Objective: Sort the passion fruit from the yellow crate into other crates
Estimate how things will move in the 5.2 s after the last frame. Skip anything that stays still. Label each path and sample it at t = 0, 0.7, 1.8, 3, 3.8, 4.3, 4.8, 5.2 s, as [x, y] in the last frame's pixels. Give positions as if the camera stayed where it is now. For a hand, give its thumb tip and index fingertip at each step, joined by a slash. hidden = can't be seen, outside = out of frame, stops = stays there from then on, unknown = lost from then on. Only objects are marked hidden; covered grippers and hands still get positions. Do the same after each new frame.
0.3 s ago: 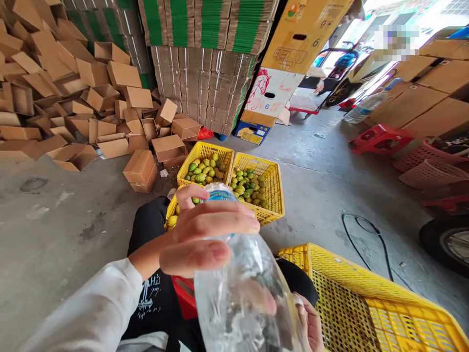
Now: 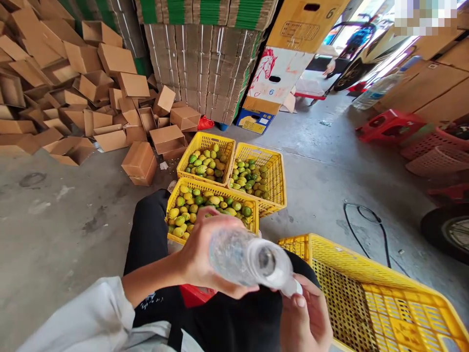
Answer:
clear plastic water bottle: [245, 259] [208, 276] [211, 269] hidden hidden hidden hidden hidden
white bottle cap: [292, 287] [226, 279] hidden hidden hidden hidden hidden hidden
left hand: [254, 296]/[233, 228] [213, 295]/[212, 263] [208, 279]/[210, 259] [185, 222]/[185, 218] [182, 226]/[186, 223] [188, 228]/[187, 226] [190, 240]/[196, 235] [207, 201]/[217, 195]
right hand: [294, 294]/[286, 277] [225, 278]/[221, 271] [223, 273]/[220, 259] unknown

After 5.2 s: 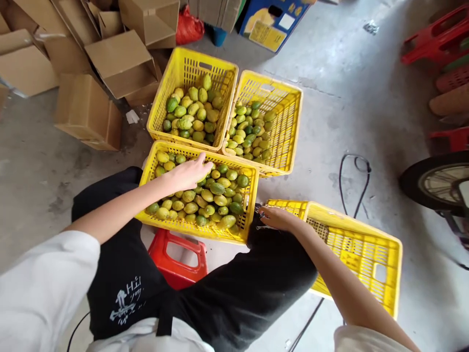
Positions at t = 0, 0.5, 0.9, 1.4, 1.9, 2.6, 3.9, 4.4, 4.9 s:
green passion fruit: hidden hidden hidden hidden hidden [246, 155] [257, 154] [248, 146] [248, 155]
left hand: [190, 182]/[205, 171] [198, 198]/[204, 202] [208, 220]/[211, 221] [205, 216]/[208, 218] [203, 190]/[213, 185] [228, 136]/[222, 138] [216, 123]/[225, 134] [221, 126]/[227, 139] [215, 130]/[224, 135]
right hand: [262, 217]/[257, 213] [244, 210]/[240, 208] [239, 213]/[237, 204] [237, 217]/[232, 202] unknown

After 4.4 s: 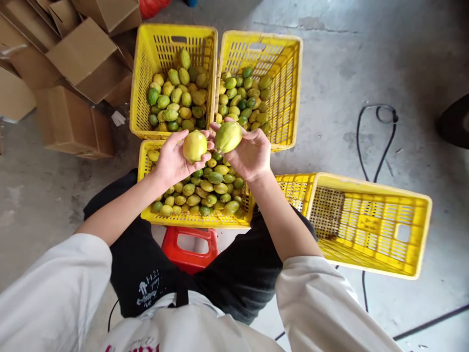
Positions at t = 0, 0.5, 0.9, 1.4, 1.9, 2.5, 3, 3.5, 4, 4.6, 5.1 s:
green passion fruit: [228, 137] [232, 145] [226, 134] [237, 139] [234, 143] [231, 137] [227, 147] [233, 146] [234, 135] [231, 150] [226, 145]
yellow-green passion fruit: [194, 146] [191, 148] [201, 153] [189, 146] [189, 144] [198, 139] [195, 148] [194, 152] [198, 138] [196, 152] [193, 148]
left hand: [194, 122]/[205, 134] [190, 127]/[202, 130] [192, 136]/[208, 136] [192, 126]/[197, 130] [194, 119]/[199, 128] [193, 125]/[202, 126] [194, 121]/[205, 129] [196, 129]/[203, 133] [184, 123]/[199, 116] [199, 133]/[205, 135] [202, 134]/[203, 137]
right hand: [239, 120]/[221, 121] [230, 123]/[229, 130] [239, 122]/[229, 123] [244, 123]/[234, 124] [233, 130]/[230, 128] [243, 128]/[231, 123] [232, 130]/[225, 130] [237, 132]/[230, 129] [252, 130]/[240, 117] [241, 125]/[225, 126] [238, 129]/[216, 127]

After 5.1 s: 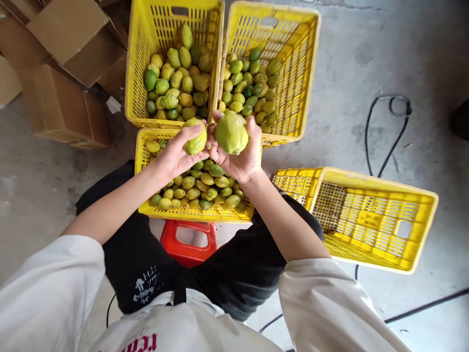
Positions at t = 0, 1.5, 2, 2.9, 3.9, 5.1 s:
yellow-green passion fruit: [193, 136] [194, 132] [195, 135] [204, 144] [204, 135] [191, 124]
left hand: [204, 120]/[205, 124] [185, 111]/[202, 115] [196, 110]/[209, 125] [213, 120]/[216, 126] [213, 125]/[214, 127] [199, 112]/[196, 118]
right hand: [247, 113]/[220, 111] [246, 107]/[228, 119] [223, 132]/[225, 130] [230, 111]/[221, 127] [236, 108]/[234, 119] [235, 111]/[233, 118]

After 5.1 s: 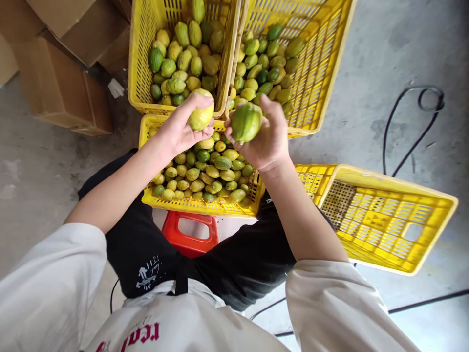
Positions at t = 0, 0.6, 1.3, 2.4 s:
green passion fruit: [246, 121] [240, 130] [238, 138] hidden
yellow-green passion fruit: [200, 110] [206, 116] [200, 134] [231, 114]
left hand: [210, 97]/[206, 102] [200, 98]/[208, 101] [199, 111]/[201, 119] [211, 102]/[231, 107]
right hand: [252, 95]/[249, 104] [237, 115]/[241, 114] [239, 124]/[245, 124] [229, 145]/[231, 143]

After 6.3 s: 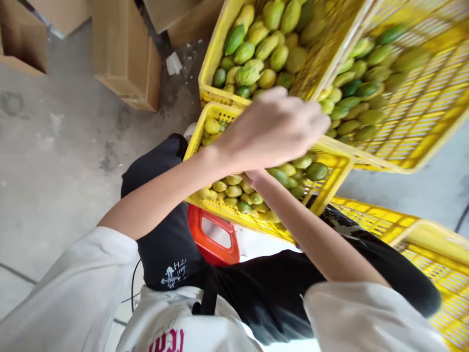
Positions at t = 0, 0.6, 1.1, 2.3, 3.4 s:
yellow and green passion fruit: hidden [340, 116] [306, 124] [333, 109] [365, 110]
yellow passion fruit: hidden [356, 163] [376, 151] [404, 128] [415, 121]
left hand: [302, 127]/[292, 148] [370, 125]/[352, 99] [361, 91]/[335, 103] [377, 52]/[356, 89] [397, 81]/[385, 97]

